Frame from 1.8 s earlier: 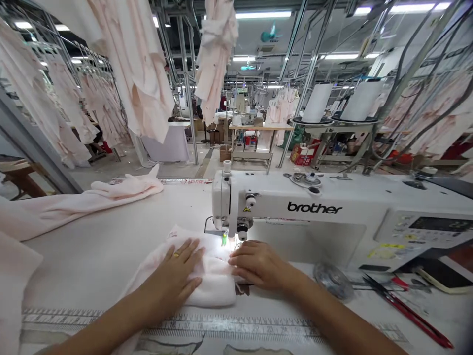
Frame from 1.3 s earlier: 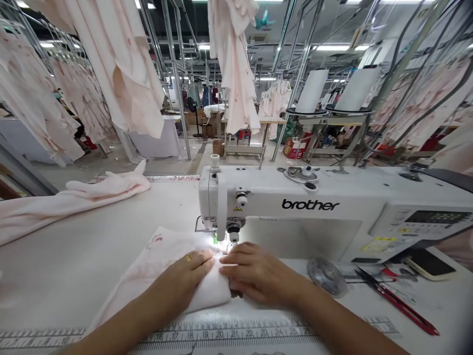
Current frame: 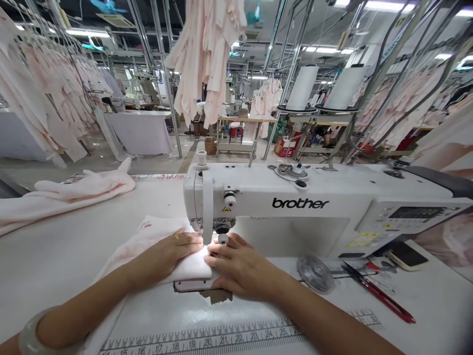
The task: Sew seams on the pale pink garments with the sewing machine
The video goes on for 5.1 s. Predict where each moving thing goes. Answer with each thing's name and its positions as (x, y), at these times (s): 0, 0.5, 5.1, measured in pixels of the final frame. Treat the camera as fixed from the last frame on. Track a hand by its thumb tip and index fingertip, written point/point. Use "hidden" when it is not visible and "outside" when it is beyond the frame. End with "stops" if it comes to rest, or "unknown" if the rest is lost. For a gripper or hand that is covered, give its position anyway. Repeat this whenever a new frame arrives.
long pale pink fabric strip with ruffle: (155, 248) (153, 251) (157, 208)
left hand: (186, 251)/(206, 247) (185, 271)/(210, 267) unknown
right hand: (211, 286)/(206, 263) (215, 289)/(208, 271) (220, 251)/(215, 253)

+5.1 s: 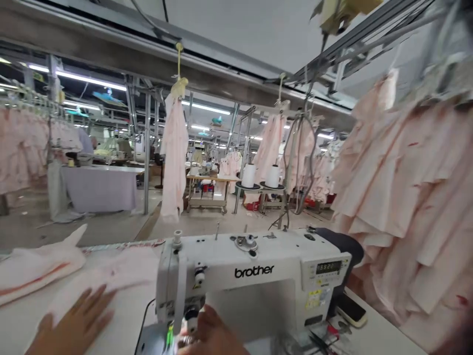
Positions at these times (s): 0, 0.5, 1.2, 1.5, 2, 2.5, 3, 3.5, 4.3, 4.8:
long pale pink fabric strip with ruffle: (111, 296) outside outside outside outside outside outside outside outside outside
right hand: (185, 351)/outside outside outside outside outside outside outside outside outside outside

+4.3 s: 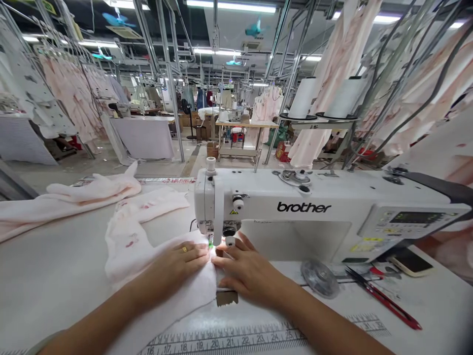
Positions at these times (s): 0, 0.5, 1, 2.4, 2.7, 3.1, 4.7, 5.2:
long pale pink fabric strip with ruffle: (148, 254) (152, 251) (145, 253) (165, 294) (164, 300) (164, 297) (179, 292) (143, 333)
left hand: (195, 264)/(213, 262) (197, 249)/(211, 246) (192, 248)/(211, 243) (175, 347)/(185, 319) (189, 299)/(194, 264) (202, 291)/(214, 257) unknown
right hand: (218, 283)/(211, 263) (221, 276)/(216, 260) (224, 268)/(220, 259) (198, 334)/(183, 305) (212, 296)/(204, 281) (213, 286)/(208, 277) (217, 281)/(208, 265) outside

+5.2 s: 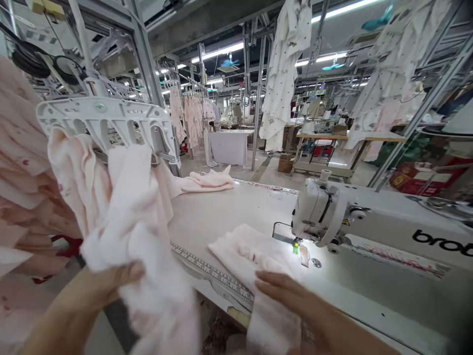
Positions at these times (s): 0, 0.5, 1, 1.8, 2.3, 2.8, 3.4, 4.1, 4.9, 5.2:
large pale pink garment body: hidden (215, 263) (212, 254) (230, 258) (240, 255) (236, 237) (232, 242) (230, 246) (232, 240) (231, 239)
right hand: (286, 349)/(263, 289) (292, 268)/(272, 259) (288, 328)/(264, 281) (317, 288)/(298, 278) (305, 279)/(295, 273) (301, 286)/(296, 287) (304, 277)/(297, 273) (301, 277)/(295, 269) (305, 270)/(301, 267) (305, 270)/(300, 263)

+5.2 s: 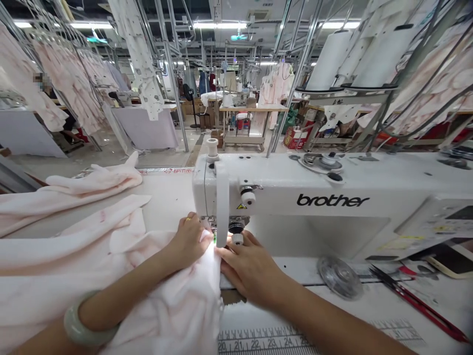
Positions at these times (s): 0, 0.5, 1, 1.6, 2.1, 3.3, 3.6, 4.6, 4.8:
large pale pink garment body: (122, 271) (111, 294) (113, 292) (116, 278) (121, 278) (117, 272) (120, 271) (126, 266) (124, 268)
left hand: (207, 232)/(203, 245) (187, 304)/(197, 310) (189, 299)/(215, 295) (203, 263)/(218, 264) (195, 299)/(211, 272) (200, 251)/(208, 251) (200, 260)/(207, 267) (198, 265)/(207, 275) (202, 268)/(209, 278)
right hand: (221, 261)/(216, 255) (218, 331)/(234, 309) (210, 350)/(221, 347) (218, 295)/(219, 303) (217, 324)/(226, 330) (220, 291)/(202, 275) (230, 302)/(219, 295) (228, 295)/(229, 302) (228, 295)/(229, 302)

